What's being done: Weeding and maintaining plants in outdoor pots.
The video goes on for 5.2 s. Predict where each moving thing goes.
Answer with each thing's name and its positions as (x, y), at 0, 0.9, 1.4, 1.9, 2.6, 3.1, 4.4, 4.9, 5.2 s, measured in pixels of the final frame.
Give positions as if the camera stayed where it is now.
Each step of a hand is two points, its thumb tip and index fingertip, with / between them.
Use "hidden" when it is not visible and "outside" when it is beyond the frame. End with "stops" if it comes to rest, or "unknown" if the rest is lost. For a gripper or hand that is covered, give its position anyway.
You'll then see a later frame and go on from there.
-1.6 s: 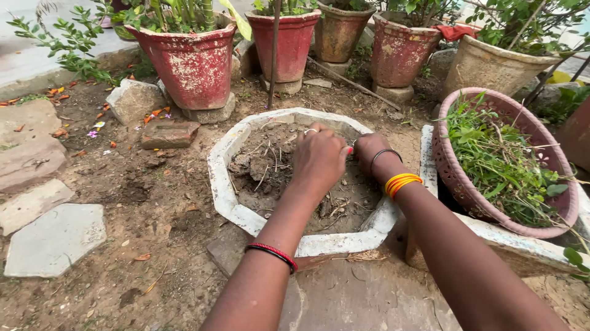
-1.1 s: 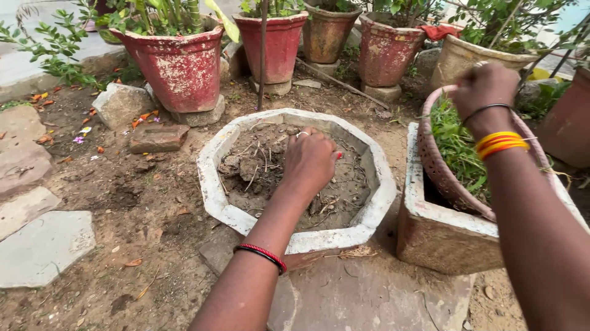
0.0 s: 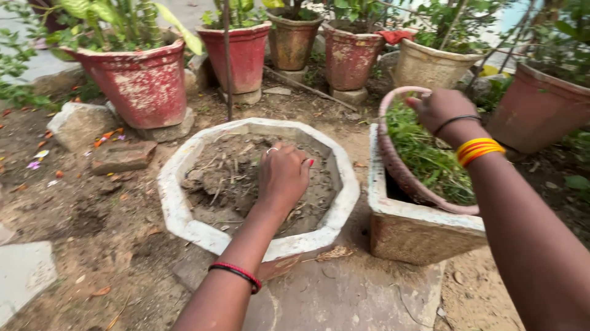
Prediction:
pink plastic basket of weeds: (431, 154) (386, 116) (334, 128) (338, 128) (374, 142) (395, 155) (396, 152) (353, 145) (264, 119)
left hand: (308, 163)/(304, 162) (385, 116)/(349, 100) (308, 144)/(291, 119) (311, 152)/(291, 124) (337, 152)/(323, 123) (356, 157)/(340, 128) (357, 151)/(337, 130) (296, 147)/(287, 120) (180, 119)/(187, 103)
right hand: (411, 102)/(427, 111) (451, 109)/(448, 102) (418, 144)/(427, 143) (427, 195)/(429, 194) (445, 181)/(444, 175) (452, 163)/(456, 166) (449, 163)/(455, 165) (403, 115)/(405, 111) (327, 113)/(329, 113)

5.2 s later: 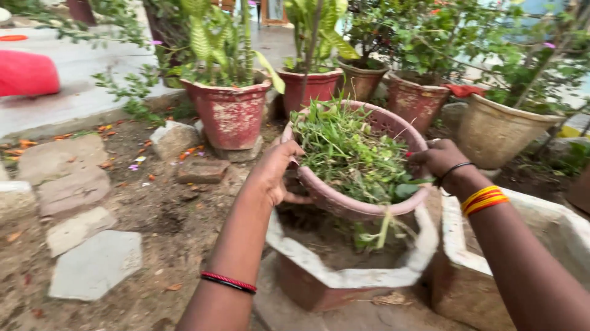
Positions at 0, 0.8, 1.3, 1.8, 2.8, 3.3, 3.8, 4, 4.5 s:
pink plastic basket of weeds: (357, 158) (280, 155) (268, 125) (291, 90) (272, 102) (257, 134) (235, 152) (230, 154) (235, 150)
left hand: (302, 152)/(300, 139) (222, 157)/(231, 150) (207, 138)/(209, 137) (233, 88)/(233, 99) (239, 99)/(238, 90) (207, 174)/(205, 182) (202, 226)/(199, 227) (202, 228)/(202, 229) (177, 175)/(176, 178)
right hand: (412, 159)/(412, 158) (352, 113)/(347, 140) (328, 163)/(332, 156) (330, 157)/(339, 162) (346, 116)/(334, 125) (284, 150)/(285, 149) (260, 159)/(262, 162) (251, 158)/(249, 159) (260, 157)/(264, 156)

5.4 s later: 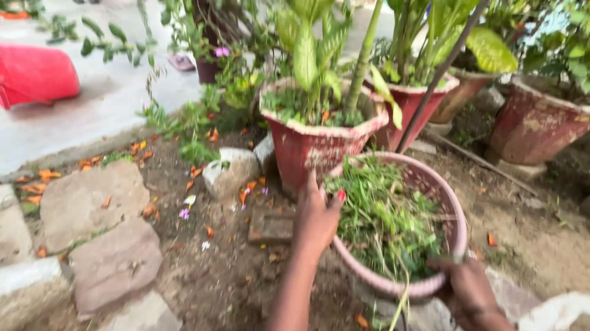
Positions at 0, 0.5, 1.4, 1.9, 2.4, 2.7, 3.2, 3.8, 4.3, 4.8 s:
pink plastic basket of weeds: (395, 223) (432, 114) (412, 61) (393, 66) (385, 62) (388, 43) stops
small bunch of green weeds: hidden hidden hidden hidden hidden hidden (353, 121) (351, 117) (351, 116) (352, 102)
left hand: (338, 197)/(310, 170) (373, 136)/(351, 104) (389, 112)/(370, 101) (384, 111)/(362, 81) (380, 125)/(367, 100) (357, 105)/(357, 91) (348, 125)/(345, 118) (345, 117)/(343, 109) (345, 115)/(344, 108) (349, 104)/(344, 98)
right hand: (436, 260)/(427, 257) (453, 176)/(444, 182) (465, 81)/(456, 91) (446, 76)/(437, 89) (418, 77)/(413, 89) (386, 85)/(388, 83) (357, 110)/(361, 108) (356, 120)/(358, 116) (358, 115)/(363, 114) (351, 113)/(361, 111)

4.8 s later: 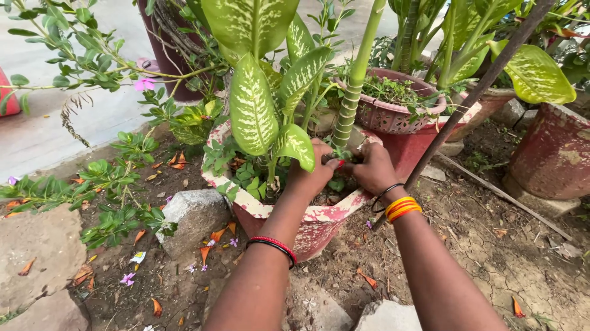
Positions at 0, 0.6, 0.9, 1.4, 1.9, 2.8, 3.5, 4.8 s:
small bunch of green weeds: (342, 156) (337, 168) (353, 149) (345, 157) (343, 163) (362, 120) (381, 93) hidden
left hand: (337, 162)/(330, 152) (316, 174)/(320, 166) (321, 170)/(319, 164) (332, 170)/(328, 162) (325, 167)/(328, 164) (349, 119)/(349, 114) (388, 186)/(356, 164) (246, 193)/(243, 179)
right hand: (341, 171)/(355, 166) (350, 171)/(349, 169) (362, 159)/(362, 153) (347, 165)/(353, 155) (355, 167)/(353, 163) (354, 131)/(354, 125) (391, 97)/(401, 84) (304, 161)/(309, 156)

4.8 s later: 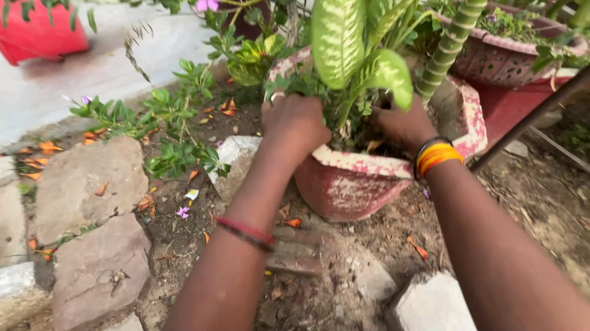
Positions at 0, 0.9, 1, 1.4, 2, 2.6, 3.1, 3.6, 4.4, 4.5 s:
handful of leafy clover-like weeds: (297, 85) (297, 75) (300, 76) (316, 91) (342, 114) (306, 77) (306, 77) (318, 81) (313, 61) (315, 58)
left hand: (318, 135)/(314, 121) (306, 105)/(304, 102) (305, 106)/(301, 103) (317, 69)/(317, 68) (340, 80)/(334, 71) (376, 97)/(378, 90) (289, 96)/(288, 57) (292, 96)/(295, 92) (295, 76)/(299, 73) (299, 75)/(305, 71)
right hand: (375, 110)/(380, 105) (374, 114)/(387, 115) (375, 104)/(391, 102) (366, 97)/(375, 90) (355, 103)/(362, 94) (389, 91)/(386, 92) (390, 94)/(390, 90) (369, 101)/(371, 102) (306, 95)/(314, 94) (307, 91)/(315, 90)

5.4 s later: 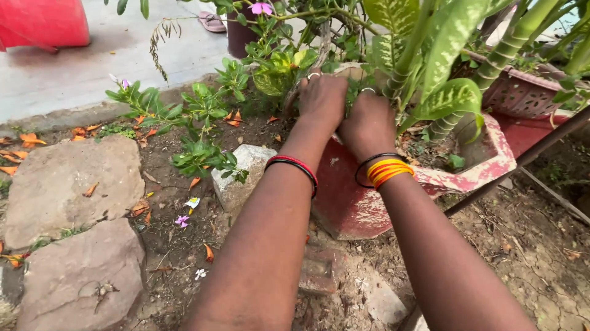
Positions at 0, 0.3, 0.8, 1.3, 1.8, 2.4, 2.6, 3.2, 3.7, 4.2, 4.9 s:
handful of leafy clover-like weeds: (357, 88) (359, 88) (360, 83) (360, 78) (372, 89) outside (577, 54) hidden hidden hidden hidden
left hand: (335, 93)/(339, 91) (330, 91)/(338, 91) (339, 91)/(345, 75) (338, 85)/(335, 60) (338, 66)/(311, 39) (562, 194)/(569, 102) (549, 180)/(527, 104) (527, 144)/(504, 108) (491, 166)/(484, 160) (451, 155)/(451, 150) (387, 129)/(390, 127)
right hand: (344, 116)/(361, 108) (345, 120)/(354, 114) (336, 114)/(348, 108) (337, 96)/(348, 104) (374, 101)/(382, 100) outside outside (560, 96)/(570, 96) (463, 132)/(461, 122) (437, 151)/(445, 145) (427, 170)/(437, 177)

